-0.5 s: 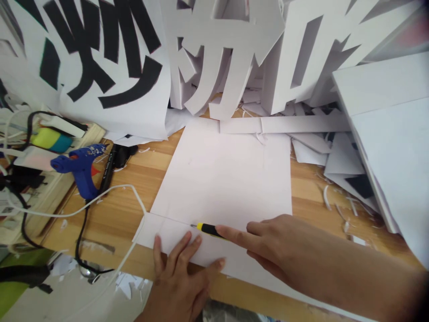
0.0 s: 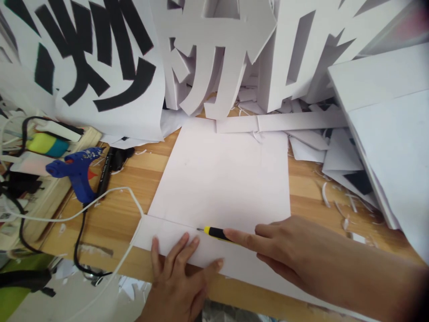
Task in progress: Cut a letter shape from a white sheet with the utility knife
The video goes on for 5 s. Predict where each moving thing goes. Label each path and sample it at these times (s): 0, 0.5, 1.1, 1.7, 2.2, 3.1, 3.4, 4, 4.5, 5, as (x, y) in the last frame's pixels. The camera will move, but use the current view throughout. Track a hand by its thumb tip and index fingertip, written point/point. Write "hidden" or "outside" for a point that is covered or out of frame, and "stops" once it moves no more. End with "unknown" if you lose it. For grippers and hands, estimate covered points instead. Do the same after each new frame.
yellow and black utility knife: (225, 235) (230, 237) (246, 228) (238, 225) (236, 226) (248, 248) (244, 246) (240, 246) (250, 247) (258, 249)
left hand: (193, 275)/(222, 262) (209, 278)/(222, 262) (194, 273)/(220, 261) (199, 281)/(225, 267) (232, 256)/(217, 255) (237, 261)/(218, 248) stops
right hand: (263, 252)/(226, 233) (275, 250)/(233, 234) (266, 252)/(245, 212) (253, 248)/(235, 212) (252, 246)/(233, 212) (273, 262)/(241, 237) (271, 262)/(238, 239) (283, 262)/(239, 240) (292, 265)/(249, 242) (302, 267)/(259, 245)

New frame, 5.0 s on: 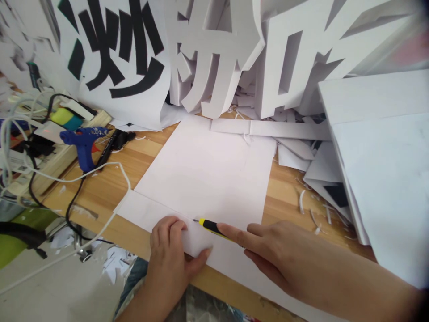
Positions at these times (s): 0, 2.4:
yellow and black utility knife: (217, 229) (253, 246)
right hand: (250, 250)/(219, 226) (317, 281)/(258, 246)

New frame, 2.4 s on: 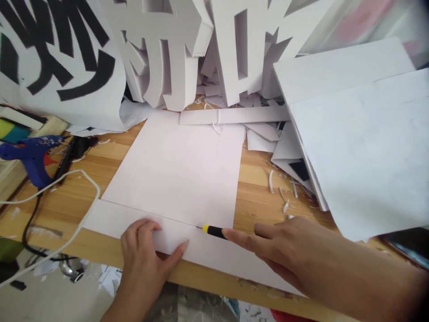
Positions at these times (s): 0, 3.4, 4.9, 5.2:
yellow and black utility knife: (223, 234) (277, 194) (279, 208) (279, 208)
long white strip: (201, 248) (201, 248) hidden (382, 172)
left hand: (181, 238)/(160, 226) (182, 239)/(159, 228) (124, 254)/(113, 252) (127, 251)/(124, 245)
right hand: (281, 254)/(226, 233) (317, 218)/(285, 190) (385, 262)/(421, 230) unknown

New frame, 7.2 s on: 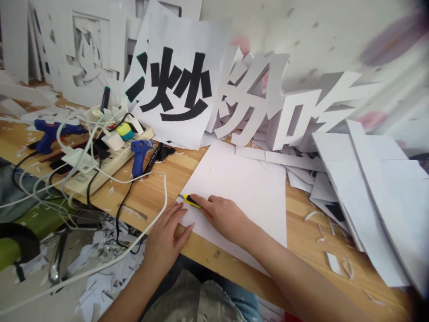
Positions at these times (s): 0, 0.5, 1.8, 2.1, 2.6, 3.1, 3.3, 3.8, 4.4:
yellow and black utility knife: (195, 202) (194, 203) (196, 205) (198, 206) (204, 208) (210, 211) (211, 211) (217, 214) (219, 215)
left hand: (190, 224)/(188, 211) (190, 224)/(188, 211) (195, 228)/(187, 214) (194, 228)/(187, 214) (195, 227)/(187, 213) (195, 228)/(186, 213) (195, 228)/(187, 214) (193, 226)/(187, 212) (195, 186)/(190, 171)
right hand: (201, 208)/(192, 195) (202, 209)/(192, 196) (214, 215)/(193, 197) (218, 215)/(197, 199) (226, 217)/(202, 201) (231, 220)/(208, 204) (234, 221)/(209, 205) (237, 221)/(214, 207) (236, 221)/(213, 207)

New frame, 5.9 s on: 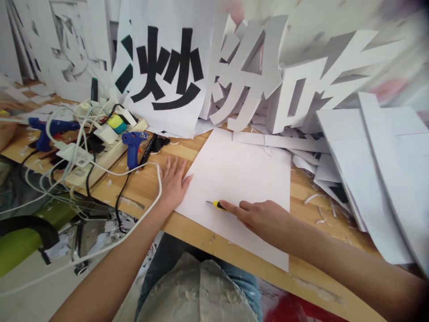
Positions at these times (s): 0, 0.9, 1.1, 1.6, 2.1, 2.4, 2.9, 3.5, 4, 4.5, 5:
yellow and black utility knife: (222, 207) (234, 212) (236, 214) (232, 211) (231, 211) (235, 213) (240, 215) (246, 218) (255, 223) (263, 228) (268, 231)
right hand: (250, 216)/(222, 202) (268, 221)/(236, 207) (269, 222)/(238, 208) (261, 222)/(234, 208) (267, 226)/(233, 207) (269, 228)/(238, 209) (273, 227)/(242, 210) (281, 232)/(249, 214) (295, 238)/(258, 219) (306, 243)/(266, 222) (310, 252)/(269, 226)

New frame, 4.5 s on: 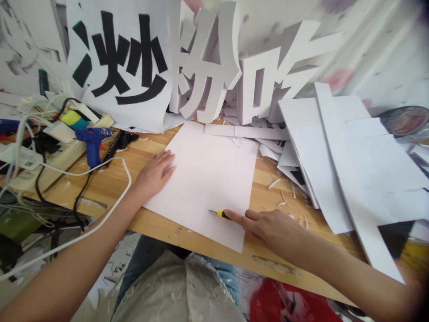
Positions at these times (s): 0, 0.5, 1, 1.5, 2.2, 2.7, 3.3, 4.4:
yellow and black utility knife: (226, 216) (230, 218) (219, 219) (223, 221) (239, 231) (248, 237) (253, 239) (258, 242)
right hand: (263, 225)/(227, 210) (265, 233)/(230, 213) (254, 238)/(220, 215) (259, 238)/(224, 217) (264, 245)/(240, 227) (277, 251)/(249, 232) (278, 254)/(253, 233) (278, 258)/(256, 237)

